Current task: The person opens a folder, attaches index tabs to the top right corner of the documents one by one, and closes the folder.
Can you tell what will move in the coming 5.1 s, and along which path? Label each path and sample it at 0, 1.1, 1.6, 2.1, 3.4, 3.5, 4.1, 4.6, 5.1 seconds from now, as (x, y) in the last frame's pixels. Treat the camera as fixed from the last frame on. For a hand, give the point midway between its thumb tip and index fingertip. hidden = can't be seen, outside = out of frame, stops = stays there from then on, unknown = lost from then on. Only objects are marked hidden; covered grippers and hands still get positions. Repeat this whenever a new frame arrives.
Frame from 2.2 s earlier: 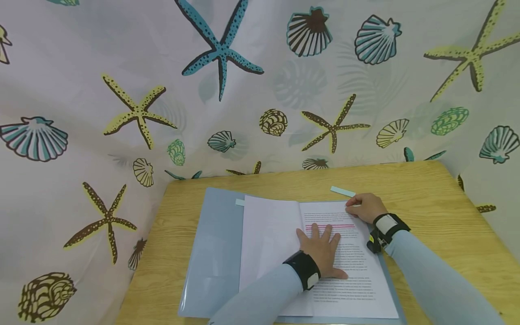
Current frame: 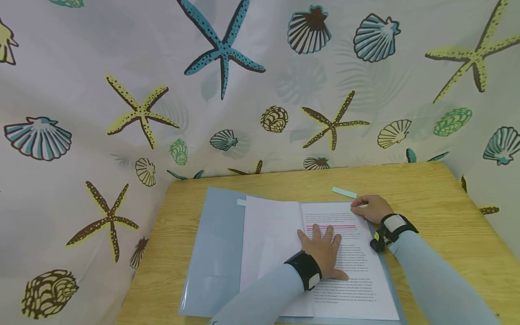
right hand: (349, 206) (347, 207) (347, 206) (347, 206) (348, 207) (347, 207) (347, 207) (351, 205) (364, 192)

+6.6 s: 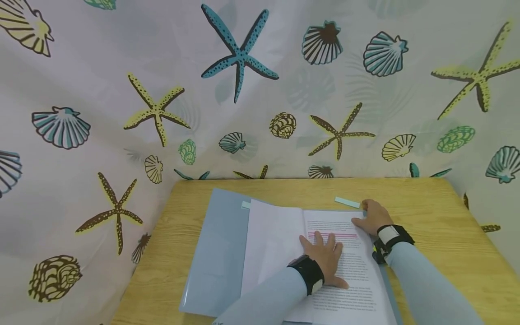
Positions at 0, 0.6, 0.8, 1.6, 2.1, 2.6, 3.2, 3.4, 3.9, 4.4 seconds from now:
left hand: (341, 261) (342, 261) (342, 260) (305, 270) (237, 243) (233, 253) stops
right hand: (355, 209) (366, 206) (356, 227) (358, 248) (358, 250) (359, 252) (359, 253) (359, 252) (357, 254) (359, 246)

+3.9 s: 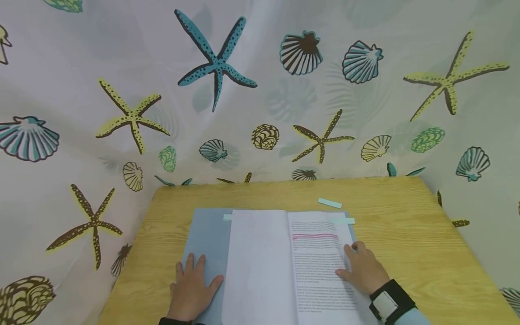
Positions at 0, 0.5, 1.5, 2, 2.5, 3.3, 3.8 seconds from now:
light blue index tab: (345, 220) (344, 215) (329, 197) hidden hidden (226, 216) (226, 216)
page with pink highlighting: (324, 265) (325, 264) (322, 259) hidden hidden (259, 263) (257, 266)
left hand: (216, 261) (215, 262) (213, 259) (214, 256) (219, 248) (241, 261) (242, 263)
right hand: (338, 255) (340, 248) (323, 248) unknown

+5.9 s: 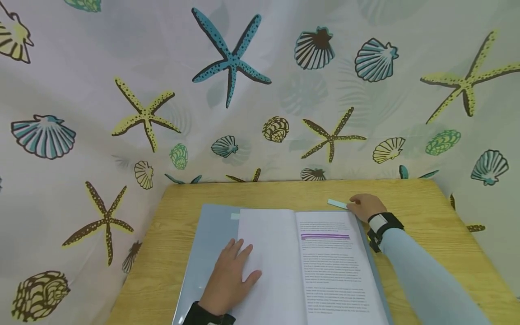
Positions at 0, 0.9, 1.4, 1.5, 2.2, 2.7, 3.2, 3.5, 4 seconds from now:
light blue index tab pad: (339, 204) (339, 204) (337, 199) (332, 205) (306, 264) (307, 271) (306, 267) (305, 264) (311, 257)
left hand: (257, 254) (257, 255) (261, 255) (263, 255) (301, 261) (304, 267) (305, 263) (306, 261) (305, 253)
right hand: (347, 200) (342, 203) (336, 199) (331, 206) (306, 259) (311, 262) (313, 257) (311, 255) (315, 248)

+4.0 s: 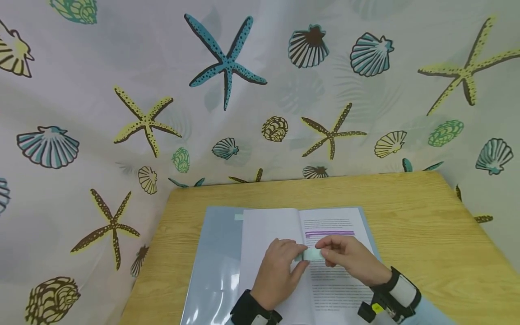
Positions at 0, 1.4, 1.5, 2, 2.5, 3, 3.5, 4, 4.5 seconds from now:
light blue index tab pad: (312, 255) (301, 243) (300, 245) (309, 247) (318, 248) (321, 245) (322, 242) (336, 224) (353, 198)
left hand: (307, 251) (307, 254) (310, 255) (313, 255) (313, 256) (312, 257) (306, 258) (303, 260) (304, 262)
right hand: (317, 246) (312, 244) (311, 244) (315, 240) (314, 242) (317, 239) (318, 236) (331, 220) (350, 193)

